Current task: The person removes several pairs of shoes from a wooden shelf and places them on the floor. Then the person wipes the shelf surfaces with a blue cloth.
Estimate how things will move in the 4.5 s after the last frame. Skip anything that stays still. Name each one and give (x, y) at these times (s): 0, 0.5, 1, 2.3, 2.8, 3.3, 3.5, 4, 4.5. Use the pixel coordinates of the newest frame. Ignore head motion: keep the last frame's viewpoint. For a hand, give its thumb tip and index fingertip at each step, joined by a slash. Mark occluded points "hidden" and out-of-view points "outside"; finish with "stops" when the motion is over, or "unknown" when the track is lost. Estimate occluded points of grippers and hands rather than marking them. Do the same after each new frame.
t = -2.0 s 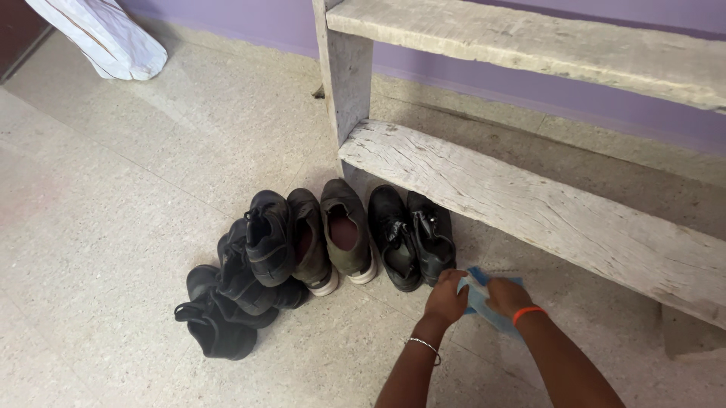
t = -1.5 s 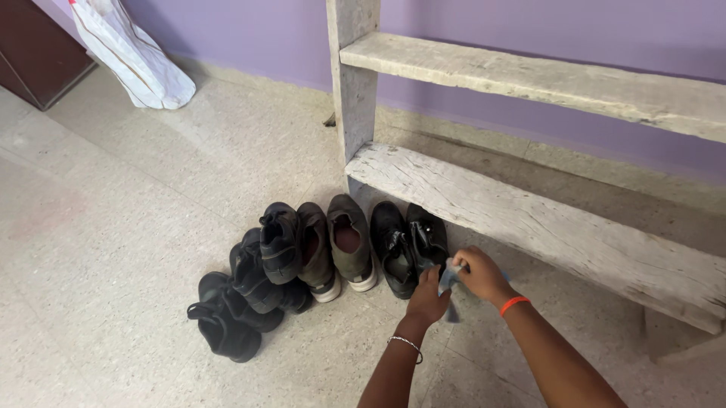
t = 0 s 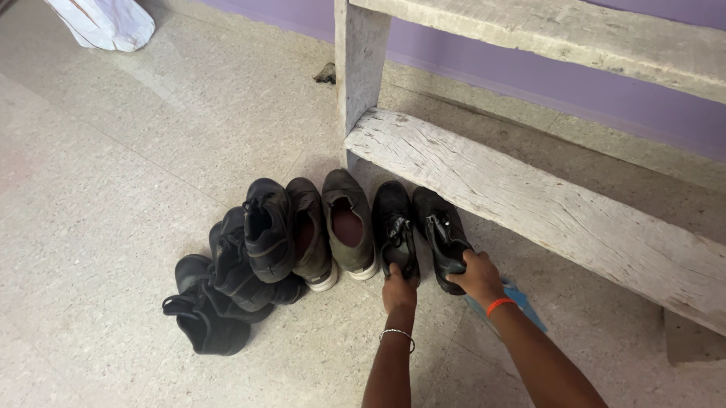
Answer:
black leather lace-up shoe: (395, 230) (407, 249) (412, 254) (109, 281) (56, 404) outside outside outside outside
black leather lace-up shoe: (442, 237) (453, 249) (446, 255) (275, 205) (224, 294) (240, 326) (240, 335) (268, 353) (291, 339)
left hand: (415, 279)/(397, 271) (428, 284)/(408, 272) (422, 293)/(410, 276) (190, 314)/(156, 329) (160, 406)/outside outside outside outside outside
right hand: (448, 278)/(464, 262) (454, 283)/(467, 269) (451, 283)/(466, 280) (247, 295)/(270, 263) (230, 378)/(230, 345) (252, 401)/(254, 376) (257, 403)/(259, 380) (286, 379)/(285, 384) (314, 360)/(312, 366)

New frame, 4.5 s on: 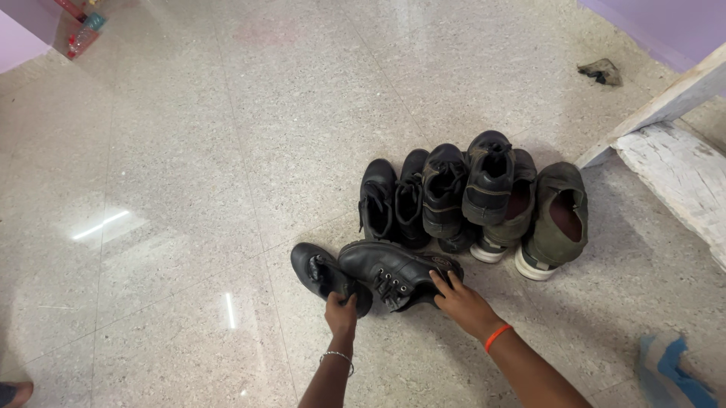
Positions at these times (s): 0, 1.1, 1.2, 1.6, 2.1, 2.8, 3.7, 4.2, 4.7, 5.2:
blue and white striped cloth: (669, 366) (669, 366) (669, 366) (669, 366) (675, 395) outside outside outside outside outside
black leather lace-up shoe: (327, 278) (360, 281) (360, 281) hidden hidden hidden hidden hidden hidden hidden
left hand: (354, 294)/(344, 301) (594, 278)/(574, 262) (648, 291)/(634, 263) outside (651, 377)/(654, 370) outside outside outside outside outside
right hand: (456, 303)/(453, 306) (600, 316)/(603, 290) (644, 329)/(648, 301) outside outside/(706, 395) (721, 405)/outside unknown

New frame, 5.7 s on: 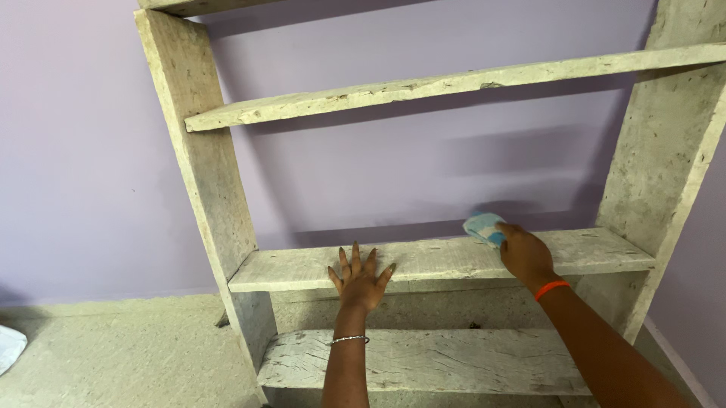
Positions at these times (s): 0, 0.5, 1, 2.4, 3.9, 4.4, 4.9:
blue and white striped cloth: (485, 228) (550, 226) (531, 224) (451, 256) (339, 238) (305, 241) (414, 255)
left hand: (391, 269)/(374, 250) (394, 270)/(377, 251) (396, 269)/(376, 251) (390, 268)/(366, 249) (343, 254)/(340, 243) (318, 261)/(310, 249) (409, 270)/(404, 243)
right hand: (499, 241)/(493, 223) (576, 241)/(582, 217) (576, 233)/(577, 212) (476, 228)/(479, 221) (460, 242)/(474, 243) stops

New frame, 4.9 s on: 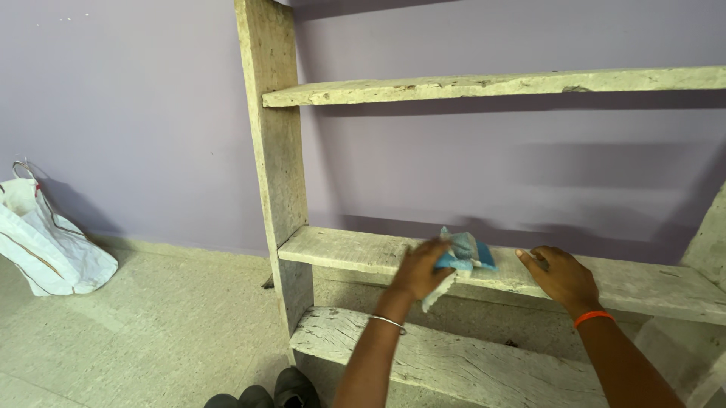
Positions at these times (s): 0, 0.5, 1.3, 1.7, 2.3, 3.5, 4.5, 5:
blue and white striped cloth: (463, 257) (458, 260) (501, 243) (439, 240) (409, 244) (402, 252) (334, 224) (315, 232)
left hand: (455, 271)/(454, 243) (390, 254)/(374, 237) (392, 252)/(375, 238) (392, 252)/(376, 237) (390, 260)/(376, 239) (387, 251)/(388, 248) (336, 246)/(337, 235) (297, 252)/(295, 248)
right hand: (520, 253)/(534, 259) (520, 253)/(532, 249) (511, 251)/(519, 244) (444, 254)/(444, 235) (414, 257)/(415, 245) (426, 243)/(438, 243) stops

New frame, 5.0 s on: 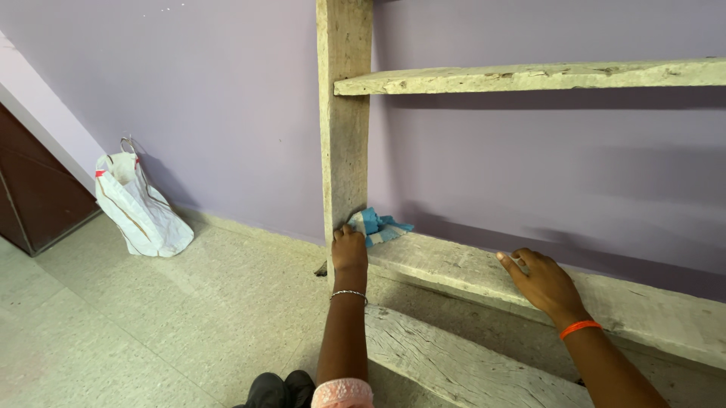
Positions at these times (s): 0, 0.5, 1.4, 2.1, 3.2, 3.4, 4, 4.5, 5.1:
blue and white striped cloth: (377, 227) (426, 242) (482, 259) (485, 266) (673, 302) (716, 309) outside outside (678, 287)
left hand: (357, 245)/(356, 241) (412, 250)/(413, 250) (453, 245)/(453, 234) (465, 249)/(457, 238) (607, 294)/(571, 269) (606, 297)/(569, 271) (609, 305)/(570, 272) (611, 300)/(571, 269) (607, 293)/(578, 258)
right hand: (501, 256)/(516, 260) (500, 253)/(516, 259) (491, 282)/(500, 243) (495, 278)/(492, 266) (649, 318)/(652, 290) outside outside (695, 330)/(676, 313) (645, 316)/(635, 288)

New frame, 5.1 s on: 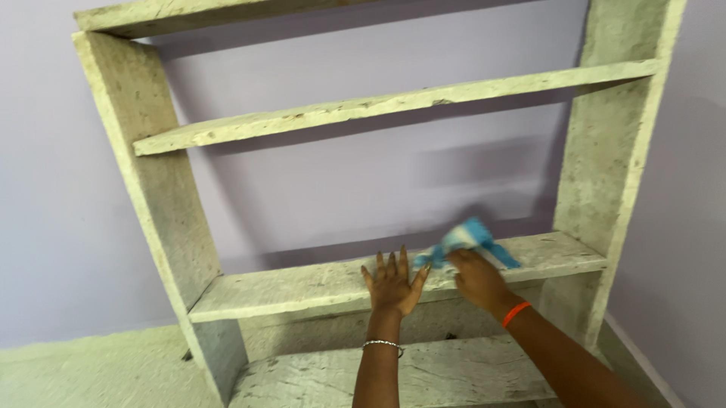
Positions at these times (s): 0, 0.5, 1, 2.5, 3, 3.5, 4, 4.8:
blue and white striped cloth: (467, 244) (432, 257) (422, 267) (304, 266) (386, 264) (353, 280) (380, 268) (397, 273)
left hand: (428, 268)/(404, 247) (433, 273)/(408, 245) (433, 279)/(399, 256) (309, 280)/(298, 268) (390, 284)/(384, 271) (354, 261)/(340, 257) (388, 282)/(380, 261) (398, 275)/(381, 249)
right hand: (458, 273)/(445, 255) (443, 238)/(443, 240) (435, 235)/(425, 245) (427, 238)/(436, 257) stops

